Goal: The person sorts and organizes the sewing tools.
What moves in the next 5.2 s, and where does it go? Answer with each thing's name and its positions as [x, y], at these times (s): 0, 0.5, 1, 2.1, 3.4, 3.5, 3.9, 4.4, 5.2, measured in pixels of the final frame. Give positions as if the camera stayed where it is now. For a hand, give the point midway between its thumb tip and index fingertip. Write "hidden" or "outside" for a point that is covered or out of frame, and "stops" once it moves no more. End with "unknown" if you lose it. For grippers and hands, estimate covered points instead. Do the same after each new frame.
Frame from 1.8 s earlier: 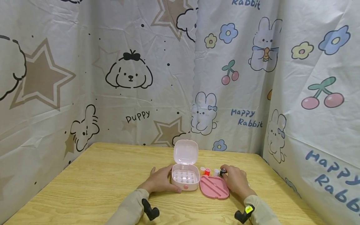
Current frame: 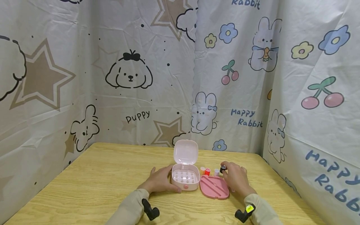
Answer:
black thread spool: [223, 169] [223, 168] [222, 167] [214, 166] [198, 165] [197, 165] [194, 166] [193, 168] [193, 171]
right hand: [220, 167] [220, 167] [219, 166] [212, 164] [196, 164] [195, 164] [192, 164] [191, 167] [191, 169]

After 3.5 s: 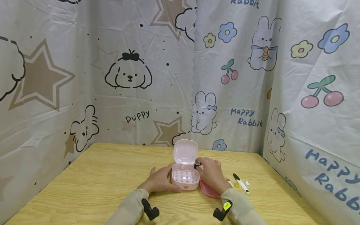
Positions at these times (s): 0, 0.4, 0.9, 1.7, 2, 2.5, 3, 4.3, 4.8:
black thread spool: [197, 165] [193, 165] [192, 168] [193, 171] stops

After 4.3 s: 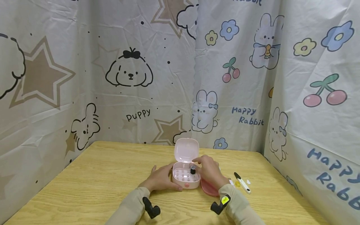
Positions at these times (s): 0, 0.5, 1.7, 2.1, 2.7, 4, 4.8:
right hand: [192, 164] [197, 160] [212, 160] [215, 165] [215, 168] [216, 167] [215, 163]

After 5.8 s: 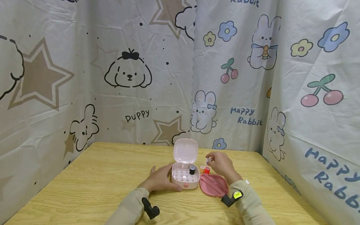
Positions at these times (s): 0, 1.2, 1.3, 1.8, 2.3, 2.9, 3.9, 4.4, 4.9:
white thread spool: [209, 161] [199, 162] [198, 162] [192, 164] [187, 165] [187, 168] stops
right hand: [206, 159] [196, 160] [195, 161] [190, 162] [185, 163] [185, 166] stops

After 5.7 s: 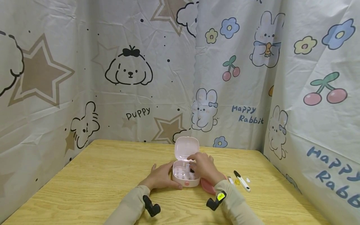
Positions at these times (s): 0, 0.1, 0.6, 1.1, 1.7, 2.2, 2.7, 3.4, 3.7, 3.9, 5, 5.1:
red thread spool: hidden hidden hidden [207, 169] [207, 169] [207, 169] [207, 168] [208, 168] [208, 168] [208, 168] [209, 162] [208, 162]
right hand: [188, 161] [188, 160] [196, 156] [201, 155] [206, 159] [206, 163] [207, 165] [207, 165] [207, 165] [207, 164] [207, 160] [207, 159]

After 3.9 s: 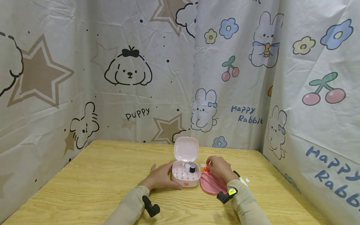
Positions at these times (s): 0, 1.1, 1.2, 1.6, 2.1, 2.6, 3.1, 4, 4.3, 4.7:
red thread spool: [208, 168] [208, 162] [208, 162] [205, 161] [201, 160] [196, 161] [191, 162] [182, 164] [182, 165] [182, 167]
right hand: [207, 164] [207, 160] [206, 159] [204, 158] [199, 158] [195, 158] [189, 159] [182, 162] stops

